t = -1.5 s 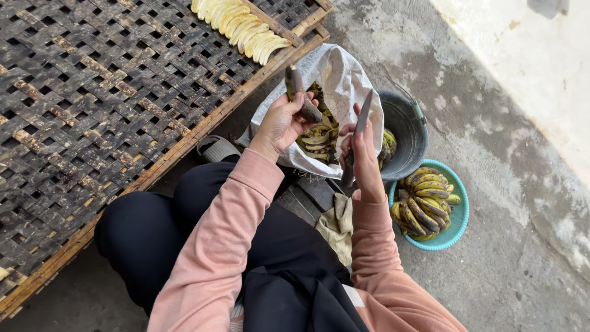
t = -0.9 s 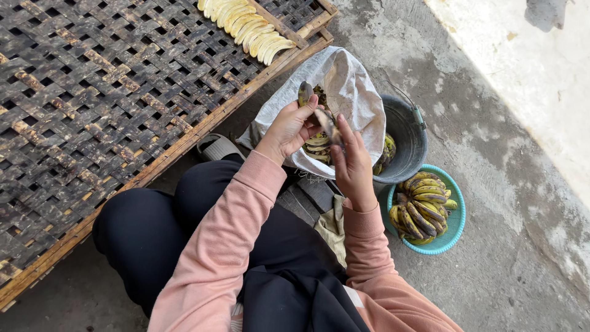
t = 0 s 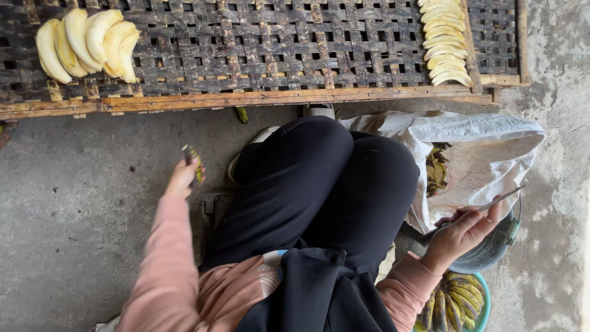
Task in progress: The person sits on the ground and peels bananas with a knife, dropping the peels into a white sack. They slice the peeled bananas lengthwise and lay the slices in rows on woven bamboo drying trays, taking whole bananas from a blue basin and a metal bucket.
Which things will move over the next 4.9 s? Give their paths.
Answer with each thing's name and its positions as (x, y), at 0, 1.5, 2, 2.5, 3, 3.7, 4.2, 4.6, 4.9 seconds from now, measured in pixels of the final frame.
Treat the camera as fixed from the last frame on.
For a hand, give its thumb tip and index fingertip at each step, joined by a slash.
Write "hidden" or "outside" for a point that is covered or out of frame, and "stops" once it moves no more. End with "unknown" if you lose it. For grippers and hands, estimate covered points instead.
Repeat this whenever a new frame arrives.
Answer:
kitchen knife: (487, 206) hidden (456, 206) (445, 199) (464, 210) (493, 226) (521, 222) (478, 211) (455, 205)
small ripe banana: hidden hidden hidden hidden hidden (475, 226) (481, 184) (472, 137) (454, 145)
left hand: (202, 152)/(203, 153) (213, 99)/(211, 95) unknown
right hand: (479, 213)/(499, 201) (450, 223)/(460, 223) (444, 213)/(462, 216) (434, 203)/(433, 214) (439, 204)/(430, 202) (479, 223)/(469, 217) (530, 227)/(509, 198) (499, 207)/(477, 200) (483, 194)/(500, 182)

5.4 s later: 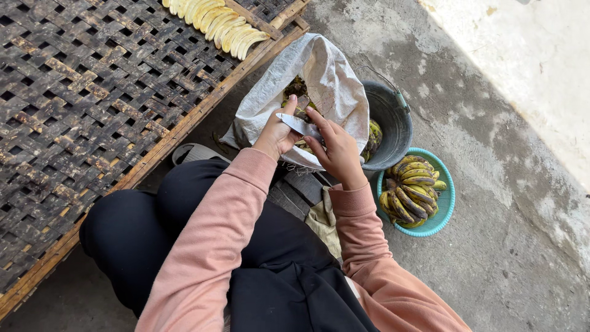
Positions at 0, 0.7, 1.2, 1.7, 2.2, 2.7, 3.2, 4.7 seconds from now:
kitchen knife: (304, 128) (317, 111) (325, 100) (340, 89) (343, 104) (332, 81) (347, 110) (277, 125)
small ripe banana: (297, 113) (301, 116) (290, 112) (299, 92) (268, 80) (300, 90) (267, 87) (259, 83)
left hand: (292, 95)/(305, 104) (294, 92)/(309, 106) (283, 85)/(296, 88) (296, 92)/(302, 89) (281, 81)/(279, 71) (306, 96)/(301, 79) (248, 72)/(258, 67) (239, 65)/(249, 49)
right hand: (306, 138)/(311, 108) (337, 92)/(329, 93) (321, 91)/(323, 81) (314, 92)/(312, 89) (316, 104)/(320, 91) (318, 79)/(315, 84) (329, 111)/(330, 103) (285, 139)/(286, 108)

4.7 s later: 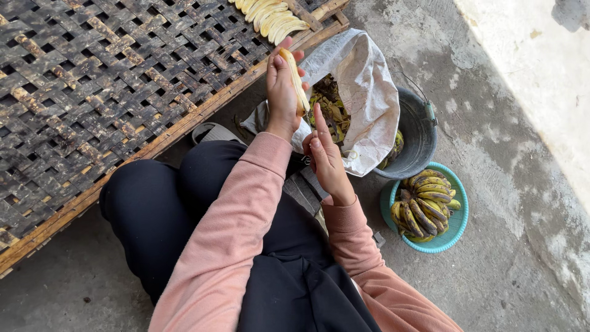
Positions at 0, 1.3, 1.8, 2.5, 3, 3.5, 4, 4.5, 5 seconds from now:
kitchen knife: (307, 124) (318, 131) (325, 104) (337, 61) (301, 79) (194, 45) (208, 70) stops
small ripe banana: (294, 79) (316, 101) (311, 99) (136, 74) outside hidden hidden hidden hidden
bunch of green spotted bananas: (395, 146) (395, 146) (395, 146) (395, 146) (395, 146) (395, 146) (395, 146) (395, 146) (381, 134)
left hand: (277, 58)/(290, 43) (301, 73)/(317, 72) (303, 60)/(313, 69) (101, 39)/(112, 46) outside unknown
right hand: (313, 139)/(319, 108) (316, 117)/(323, 86) (320, 106)/(322, 71) outside (304, 62)/(298, 56) (214, 70)/(197, 34) (324, 99)/(332, 76) (376, 115)/(375, 115) (369, 123)/(370, 126)

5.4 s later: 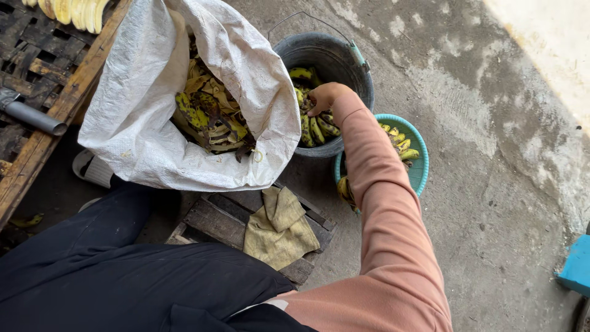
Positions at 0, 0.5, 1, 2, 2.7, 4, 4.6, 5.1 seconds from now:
kitchen knife: (17, 107) (17, 107) (17, 107) outside (42, 34) (165, 53) (244, 88) (181, 86)
bunch of green spotted bananas: (315, 115) (328, 110) (304, 24) outside outside stops
green spotted banana: hidden hidden hidden outside outside (125, 109) (41, 21) (105, 46)
left hand: (119, 212)/(109, 206) (57, 195)/(45, 188) outside outside outside (123, 99)/(96, 69) (36, 24)/outside (111, 48)/(115, 38)
right hand: (308, 119)/(311, 101) (335, 100)/(336, 95) outside outside (12, 100)/outside (135, 111)/(141, 76) (241, 91)/(207, 103) (164, 129)/(167, 72)

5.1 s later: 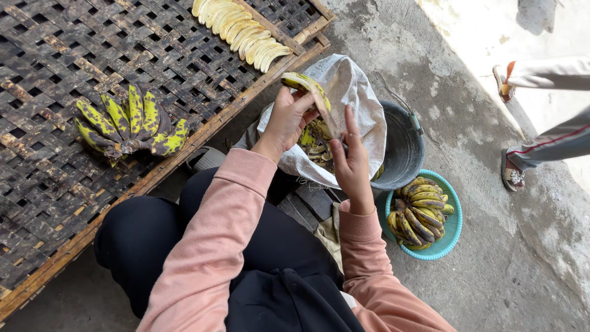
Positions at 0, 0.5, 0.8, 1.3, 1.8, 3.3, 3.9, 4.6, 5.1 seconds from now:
kitchen knife: (328, 120) (350, 113) (362, 110) (363, 80) (362, 92) (352, 79) (309, 80) (316, 89) (344, 108)
green spotted banana: (306, 89) (320, 119) (317, 103) (326, 102) (323, 112) (303, 104) (309, 127) (305, 110) (284, 96)
left hand: (313, 90)/(310, 85) (321, 127)/(335, 110) (310, 105)/(324, 94) (318, 99)/(322, 96) (313, 100)/(320, 120) (273, 77)/(302, 63) (276, 76)/(332, 82) (261, 70)/(292, 63) (271, 66)/(278, 58)
right hand: (333, 139)/(351, 108) (365, 119)/(369, 96) (370, 111)/(366, 100) (341, 97)/(337, 96) (337, 104)/(337, 100) (329, 105)/(331, 105) (311, 102)/(316, 88) (312, 109)/(315, 102) (343, 134)/(350, 109)

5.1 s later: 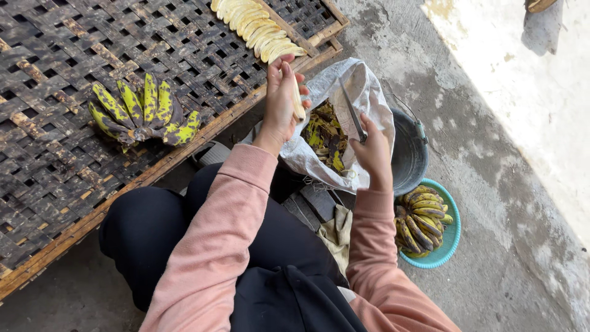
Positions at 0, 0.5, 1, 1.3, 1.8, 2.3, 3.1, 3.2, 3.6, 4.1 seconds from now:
kitchen knife: (353, 113) (356, 124) (375, 83) (380, 76) (396, 103) (343, 146) (301, 130) (301, 130) (303, 136) hidden
green spotted banana: (296, 97) (289, 95) (291, 95) (289, 94) (293, 98) (293, 97) (291, 98) (290, 96) (292, 102) (304, 112)
left hand: (286, 66)/(293, 59) (271, 69)/(285, 66) (274, 68)/(286, 65) (272, 69)/(284, 65) (278, 71)/(290, 66) (278, 71)/(291, 67) (270, 72)/(287, 62) (267, 70)/(284, 62) (268, 72)/(286, 72) (292, 86)/(305, 83)
right hand: (351, 139)/(359, 114) (339, 136)/(362, 113) (352, 101)/(392, 86) (370, 97)/(398, 76) (367, 125)/(371, 96) (334, 169)/(333, 152) (311, 152)/(311, 124) (310, 151)/(310, 123) (310, 148)/(308, 121) (314, 138)/(314, 113)

